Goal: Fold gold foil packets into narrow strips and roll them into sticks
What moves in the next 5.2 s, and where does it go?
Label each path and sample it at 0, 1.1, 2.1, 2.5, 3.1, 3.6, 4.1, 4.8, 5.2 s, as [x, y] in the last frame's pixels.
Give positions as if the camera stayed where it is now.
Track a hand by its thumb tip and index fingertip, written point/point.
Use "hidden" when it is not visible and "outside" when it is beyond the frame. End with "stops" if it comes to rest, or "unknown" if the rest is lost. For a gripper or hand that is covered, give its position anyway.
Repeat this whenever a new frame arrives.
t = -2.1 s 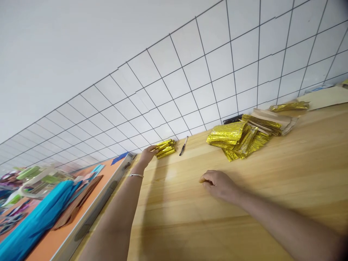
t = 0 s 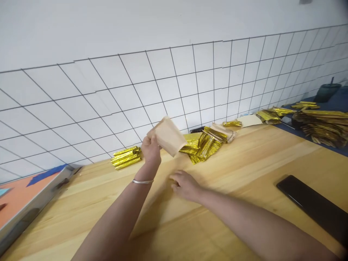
gold foil sheet with tan paper backing: [168, 136] [161, 179] [161, 182] [166, 180] [166, 180] [166, 180] [163, 180] [163, 173] [162, 174]
left hand: [157, 137]/[159, 136] [149, 207]/[147, 186] [144, 187]/[147, 192] [151, 179]/[151, 181] [151, 176]/[151, 178] [153, 174]/[154, 174] [151, 176]/[152, 176] [150, 175]/[147, 165] [147, 173]/[147, 174]
right hand: [174, 186]/[169, 180] [179, 184]/[179, 183] [174, 180]/[176, 181] [175, 174]/[181, 173] [176, 173]/[178, 168] [177, 171]/[176, 168] [177, 172]/[176, 171] [176, 165]/[177, 166] [177, 164]/[178, 166]

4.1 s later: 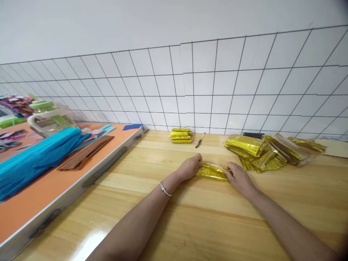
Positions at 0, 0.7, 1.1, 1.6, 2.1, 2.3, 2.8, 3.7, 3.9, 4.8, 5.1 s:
gold foil sheet with tan paper backing: [213, 172] [218, 166] [217, 168] [215, 166] [216, 168] [216, 168] [215, 168] [217, 174] [218, 173] [215, 172] [214, 173]
left hand: [202, 163]/[202, 163] [206, 163]/[203, 153] [204, 160]/[202, 160] [200, 156]/[198, 159] [199, 156]/[198, 159] [199, 156]/[198, 159] [198, 156]/[198, 158] [208, 175]/[209, 176] [210, 177]/[215, 175] [211, 182]/[218, 179] [210, 201]/[215, 180]
right hand: [227, 171]/[225, 169] [232, 166]/[231, 166] [234, 165]/[232, 167] [231, 167]/[231, 158] [231, 166]/[231, 159] [232, 166]/[231, 159] [230, 166]/[229, 161] [227, 169]/[225, 168] [227, 169]/[224, 167] [220, 200]/[220, 177] [219, 200]/[217, 180]

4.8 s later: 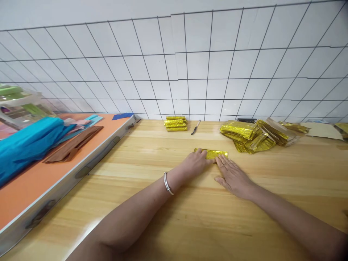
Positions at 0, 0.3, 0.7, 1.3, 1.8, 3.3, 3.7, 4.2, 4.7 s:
gold foil sheet with tan paper backing: [212, 155] [211, 155] [211, 156] [210, 156] [211, 156] [211, 155] [207, 151] [204, 152] [203, 152]
left hand: [208, 164]/[215, 161] [208, 180]/[212, 162] [207, 179]/[210, 162] [196, 174]/[201, 162] [193, 167]/[197, 163] [213, 172]/[215, 159] [203, 156]/[207, 153] [200, 156]/[203, 148] [198, 156]/[198, 145]
right hand: [217, 179]/[216, 160] [216, 179]/[213, 162] [217, 178]/[215, 162] [228, 180]/[223, 166] [231, 181]/[227, 166] [213, 168]/[211, 153] [197, 152]/[198, 145] [198, 160]/[201, 145] [209, 158]/[207, 146]

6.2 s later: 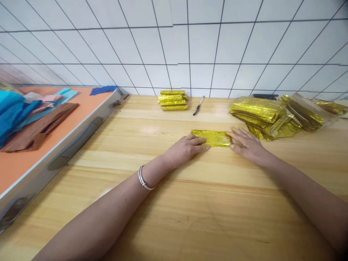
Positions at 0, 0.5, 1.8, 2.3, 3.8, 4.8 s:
left hand: [201, 150]/[210, 147] [200, 150]/[210, 147] [184, 150]/[196, 146] [180, 150]/[192, 146] [196, 153]/[203, 150] [201, 145]/[192, 130]
right hand: [231, 145]/[227, 132] [235, 145]/[226, 137] [228, 150]/[218, 147] [228, 151]/[219, 147] [239, 154]/[229, 148] [228, 146]/[230, 131]

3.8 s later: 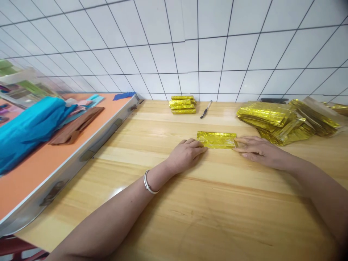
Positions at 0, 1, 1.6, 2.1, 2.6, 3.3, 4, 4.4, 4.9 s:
left hand: [202, 153]/[208, 150] [206, 147]/[199, 132] [205, 147]/[199, 131] [205, 148]/[198, 133] [204, 146]/[199, 130] [200, 142]/[201, 127] [191, 150]/[202, 149] [198, 154]/[201, 154] [201, 149]/[201, 153]
right hand: [244, 156]/[234, 150] [233, 148]/[236, 135] [233, 148]/[235, 139] [235, 145]/[236, 144] [237, 144]/[240, 147] [237, 146]/[236, 144] [242, 150]/[235, 149] [238, 156]/[233, 153] [234, 152]/[232, 155]

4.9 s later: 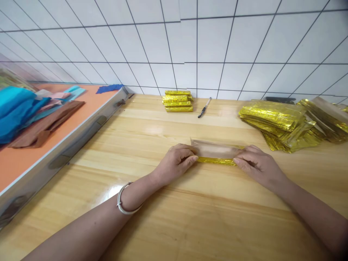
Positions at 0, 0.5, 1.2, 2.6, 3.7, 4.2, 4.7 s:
left hand: [198, 156]/[198, 161] [198, 153]/[191, 157] [201, 155]/[203, 152] [218, 184]/[220, 160] [206, 185]/[212, 162] [195, 175]/[202, 162] [209, 156]/[204, 153]
right hand: [238, 161]/[235, 164] [234, 157]/[238, 159] [233, 154]/[239, 154] [234, 153]/[239, 154] [238, 177]/[233, 163] [243, 177]/[238, 169] [231, 154]/[232, 153]

